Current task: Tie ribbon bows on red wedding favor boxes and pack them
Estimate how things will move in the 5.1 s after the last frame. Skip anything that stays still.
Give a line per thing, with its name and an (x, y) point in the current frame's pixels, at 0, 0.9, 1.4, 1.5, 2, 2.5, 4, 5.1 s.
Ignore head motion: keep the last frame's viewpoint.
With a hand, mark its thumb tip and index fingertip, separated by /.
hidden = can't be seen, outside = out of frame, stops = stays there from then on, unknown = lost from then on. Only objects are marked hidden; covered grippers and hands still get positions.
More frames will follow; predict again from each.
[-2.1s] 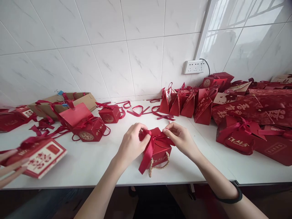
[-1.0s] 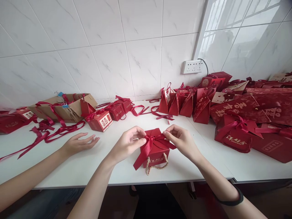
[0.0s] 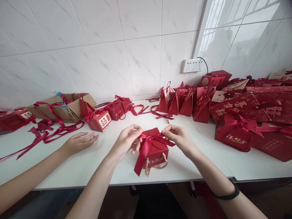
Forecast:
red favor box with gold rope handles: (154, 149) (148, 147) (149, 146) (149, 146) (150, 146) (150, 146) (151, 152) (151, 155)
left hand: (144, 129)/(141, 133) (137, 131)/(134, 133) (144, 132)/(141, 124) (145, 131)/(142, 123) (150, 133)/(146, 133) (142, 131)/(139, 135) (137, 135)/(138, 133) (147, 143)/(148, 136)
right hand: (161, 130)/(165, 136) (160, 130)/(163, 137) (163, 134)/(167, 144) (163, 131)/(167, 142) (161, 142)/(168, 152) (157, 125)/(166, 134) (159, 132)/(165, 144) (162, 166)/(159, 130)

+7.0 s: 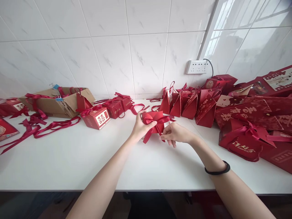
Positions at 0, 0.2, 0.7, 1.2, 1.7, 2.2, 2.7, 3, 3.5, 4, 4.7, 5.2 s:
red favor box with gold rope handles: (154, 123) (154, 123) (154, 122) (154, 123) (155, 122) (156, 123) (154, 123) (155, 123) (157, 120) (157, 116) stops
left hand: (156, 122)/(147, 112) (156, 121)/(147, 112) (149, 120)/(149, 117) (150, 120)/(150, 122) (145, 115)/(145, 119) (146, 116)/(146, 117) (152, 119)/(147, 112) (152, 120)/(148, 111) (147, 118)/(147, 117) (160, 129)/(165, 130) (147, 114)/(145, 116) (159, 128)/(163, 131)
right hand: (159, 140)/(167, 143) (162, 124)/(168, 128) (166, 114)/(169, 120) (165, 115)/(168, 120) (165, 115)/(167, 120) (160, 121)/(163, 115) (160, 129)/(160, 112) (160, 137)/(163, 107) (158, 132)/(162, 108) (159, 128)/(167, 104) (158, 130)/(164, 106) (157, 131)/(165, 106)

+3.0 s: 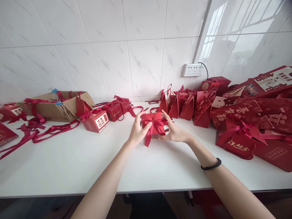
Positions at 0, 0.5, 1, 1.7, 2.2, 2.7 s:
red favor box with gold rope handles: (153, 125) (155, 122) (155, 118) stops
left hand: (151, 122)/(146, 113) (146, 120)/(146, 119) (159, 130)/(163, 131) (145, 116)/(144, 118) (158, 130)/(162, 132) (158, 130)/(162, 133)
right hand: (159, 138)/(161, 109) (157, 134)/(160, 110) (157, 129)/(165, 106) (156, 131)/(162, 108) stops

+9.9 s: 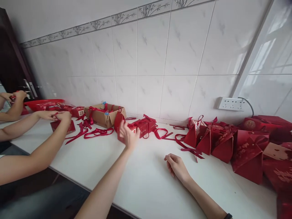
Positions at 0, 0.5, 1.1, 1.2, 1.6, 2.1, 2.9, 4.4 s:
red favor box with white double-happiness panel: (129, 132) (136, 136) (179, 140) (177, 139) (174, 149) (188, 159) (187, 157) (184, 158)
left hand: (137, 129)/(128, 123) (138, 137)/(127, 132) (168, 143)/(166, 134) (166, 137)/(164, 130) (171, 140)/(170, 132) (180, 154)/(180, 142) (182, 154)/(178, 142) (175, 143)/(174, 144)
right hand: (166, 155)/(166, 162) (166, 152)/(166, 157) (186, 144)/(185, 136) (179, 148)/(183, 140) (188, 155)/(188, 148) (201, 146)/(193, 141) (195, 151)/(200, 157) (192, 155)/(199, 165)

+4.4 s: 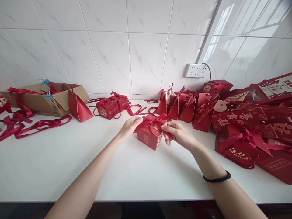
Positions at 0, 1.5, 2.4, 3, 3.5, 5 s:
red favor box with white double-happiness panel: (151, 133) (156, 135) (154, 138) (154, 138) (154, 139) (154, 136)
left hand: (145, 118)/(145, 120) (145, 120)/(143, 120) (145, 130)/(145, 133) (142, 130)/(136, 133) (142, 128)/(134, 133) unknown
right hand: (160, 126)/(167, 134) (186, 111)/(180, 117) (164, 126)/(170, 136) (165, 128)/(174, 136) (164, 129)/(173, 136) (166, 132)/(167, 138)

